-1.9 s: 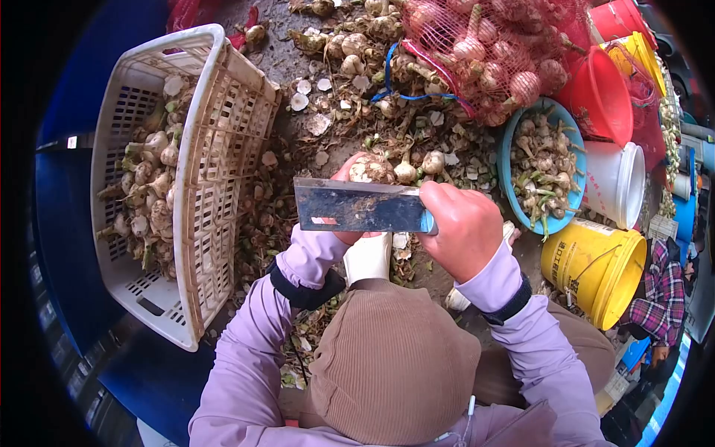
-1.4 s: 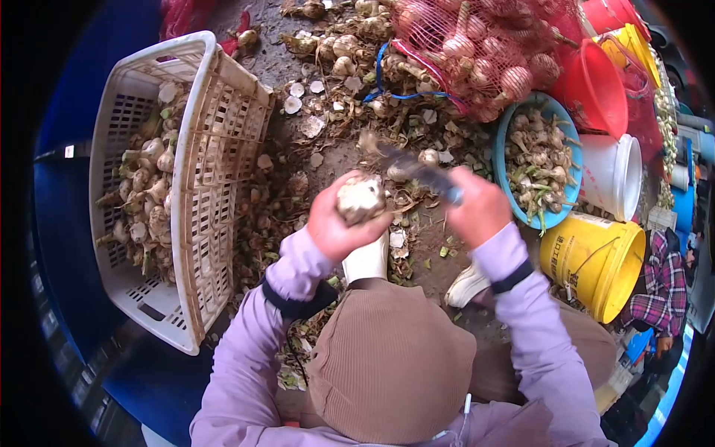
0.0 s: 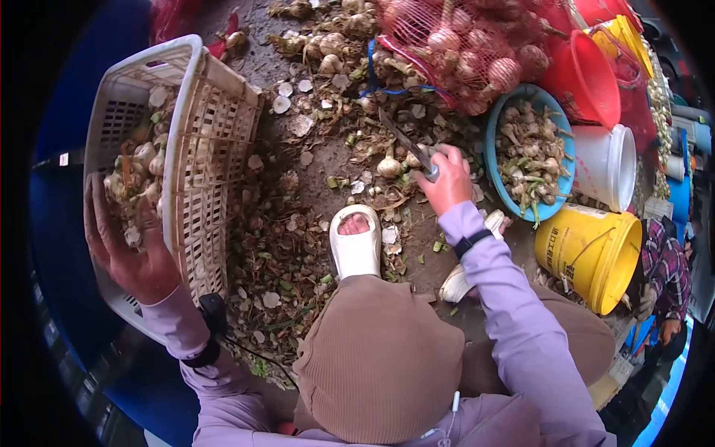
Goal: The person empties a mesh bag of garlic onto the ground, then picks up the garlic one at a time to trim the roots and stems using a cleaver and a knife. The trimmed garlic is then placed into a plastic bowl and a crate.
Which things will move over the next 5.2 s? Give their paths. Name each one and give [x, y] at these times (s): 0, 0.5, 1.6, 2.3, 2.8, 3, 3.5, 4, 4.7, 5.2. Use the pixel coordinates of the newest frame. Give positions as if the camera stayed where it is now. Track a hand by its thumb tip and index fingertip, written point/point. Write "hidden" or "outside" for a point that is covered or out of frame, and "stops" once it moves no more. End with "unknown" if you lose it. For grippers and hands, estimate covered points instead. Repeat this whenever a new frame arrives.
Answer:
cleaver with blue handle: [407, 143] [401, 133] [311, 188] [386, 165] [362, 143] [398, 111] [336, 203] [401, 146] [367, 162] [454, 123]
garlic bulb: [416, 158] [384, 167] [353, 182] [308, 201] [151, 250] hidden hidden hidden hidden hidden
garlic bulb: [389, 167] [389, 167] [389, 167] [389, 167] [380, 165] [356, 176] [344, 170] [311, 195] [326, 195] hidden
left hand: [131, 198]/[105, 174] [393, 195]/[385, 154] [378, 228]/[374, 171] [335, 198]/[333, 178] [263, 218]/[246, 177] [370, 202]/[349, 140] [367, 202]/[348, 155] [338, 217]/[324, 170] [331, 169]/[336, 159] [140, 200]/[115, 172]
right hand: [420, 177]/[431, 167] [402, 189]/[418, 174] [356, 215]/[368, 184] [414, 190]/[425, 186] [378, 170]/[386, 159] [370, 173]/[381, 167] [394, 213]/[403, 197] [424, 186]/[439, 181] [398, 194]/[413, 189] [448, 167]/[471, 170]

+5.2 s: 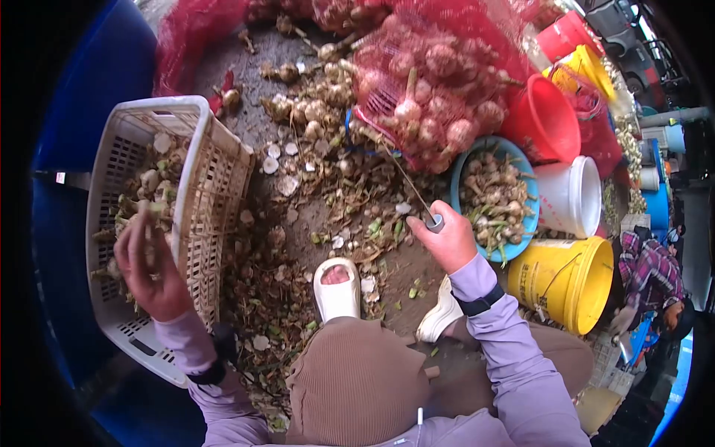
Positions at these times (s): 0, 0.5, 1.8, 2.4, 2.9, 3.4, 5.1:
cleaver with blue handle: [411, 187] [562, 129] [516, 212] [530, 221] stops
red mesh bag: [436, 84] [436, 84] [448, 61] [546, 32] outside [377, 26] outside
left hand: [161, 238]/[142, 210] [344, 226]/[355, 207] [430, 5]/outside unknown
right hand: [411, 222]/[431, 222] [553, 176]/[573, 174] [507, 244]/[517, 237] [531, 80]/[570, 58] outside outside outside

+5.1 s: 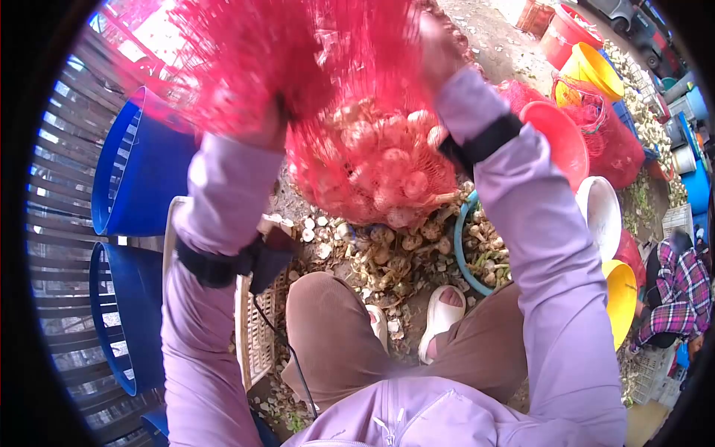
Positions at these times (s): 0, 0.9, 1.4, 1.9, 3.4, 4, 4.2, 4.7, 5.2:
red mesh bag: [357, 117] [353, 125] [370, 133] [366, 154] [405, 126] [413, 130] [412, 172] [407, 253] [178, 68]
left hand: [245, 162]/[272, 75] [230, 112]/[238, 79] [237, 134]/[234, 87] [294, 71]/[290, 26] [313, 238]/[297, 182] [398, 301]/[418, 226] [405, 348]/[415, 280] [385, 323]/[391, 285] [149, 122]/[160, 109]
right hand: [376, 24]/[365, 27] outside [469, 30]/[444, 20] [387, 158]/[361, 142] [525, 17]/[503, 12] [381, 173]/[386, 119] [498, 312]/[451, 295] [368, 336]/[357, 309] [490, 202]/[491, 199]

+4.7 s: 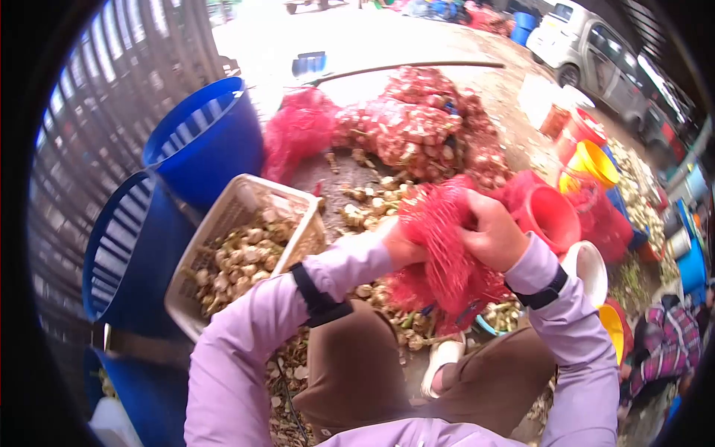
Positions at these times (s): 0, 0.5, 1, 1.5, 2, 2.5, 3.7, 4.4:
cleaver with blue handle: [521, 297] [521, 297] [521, 297] [521, 297] [523, 292] [526, 283] [362, 301] [398, 266]
red mesh bag: [445, 246] [307, 76] [321, 140] stops
garlic bulb: hidden [405, 273] [405, 273] [405, 273] [398, 276] [391, 279] [367, 286] [373, 288]
small garlic bulb: hidden hidden [463, 229] [500, 280] hidden hidden hidden hidden
left hand: [442, 253]/[448, 231] [290, 95]/[294, 94] [346, 324]/[344, 319] [401, 285]/[387, 272] [397, 284]/[393, 268] [383, 289]/[389, 275] [371, 303]/[370, 283] [359, 279]/[371, 280]
right hand: [446, 228]/[443, 209] [503, 216]/[504, 218] [463, 228]/[467, 234] [495, 277]/[500, 276] [521, 309]/[527, 314] [512, 300]/[522, 302] [389, 309]/[395, 302] [375, 291]/[382, 288]

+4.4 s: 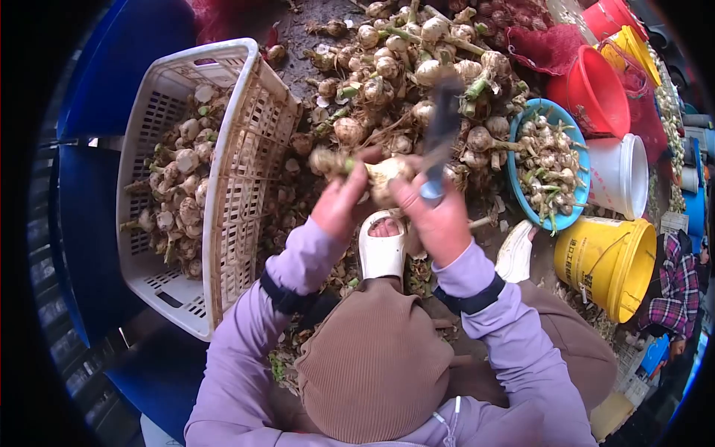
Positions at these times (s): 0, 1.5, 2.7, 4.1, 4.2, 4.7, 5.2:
cleaver with blue handle: [440, 134] [429, 179] [474, 187] [382, 212] [399, 201] [461, 147] [453, 121]
garlic bulb: [479, 139] [395, 186] [361, 167] hidden hidden hidden hidden
garlic bulb: hidden hidden hidden [387, 166] [387, 165] [372, 181] [366, 176]
left hand: [358, 162]/[378, 156] [426, 212]/[419, 168] [378, 169]/[391, 154] [402, 212]/[402, 188] [399, 216]/[400, 193] [396, 218]/[391, 168] [375, 171]/[388, 156]
right hand: [395, 186]/[404, 174] [454, 211]/[473, 200] [435, 194]/[449, 189] [435, 217]/[447, 200] [446, 210]/[458, 195] [476, 189]/[486, 182] [418, 182]/[428, 177]

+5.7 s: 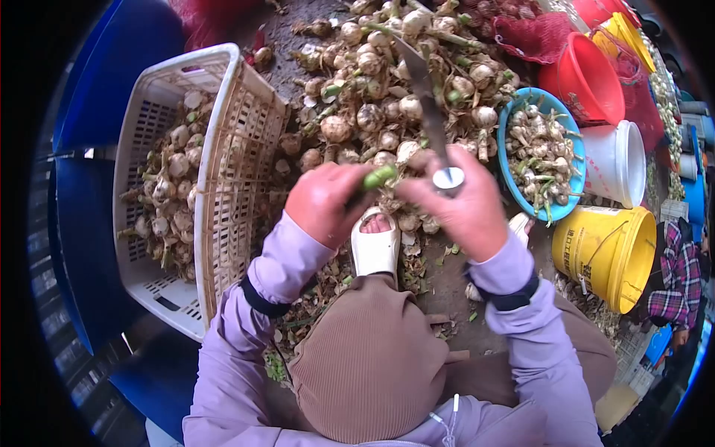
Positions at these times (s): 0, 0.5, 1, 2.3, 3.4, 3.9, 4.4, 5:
cleaver with blue handle: [425, 106] [438, 126] [354, 190] [438, 90] [366, 195] [355, 202] [433, 179] [354, 166]
garlic bulb: [349, 192] [344, 155] [353, 158] hidden hidden hidden hidden hidden
garlic bulb: hidden hidden hidden [384, 148] [357, 167] [345, 166] [397, 174] [342, 190]
left hand: [368, 199]/[374, 169] [371, 190]/[367, 141] [376, 206]/[381, 171] [409, 190]/[384, 116] [378, 217]/[379, 207] [372, 224]/[364, 177] [394, 237]/[381, 154] [358, 191]/[363, 167]
right hand: [407, 181]/[434, 180] [430, 174]/[450, 170] [425, 203]/[429, 181] [402, 151]/[419, 155] [413, 194]/[425, 181] [417, 208]/[429, 193] [393, 192]/[412, 168] [412, 198]/[427, 178]

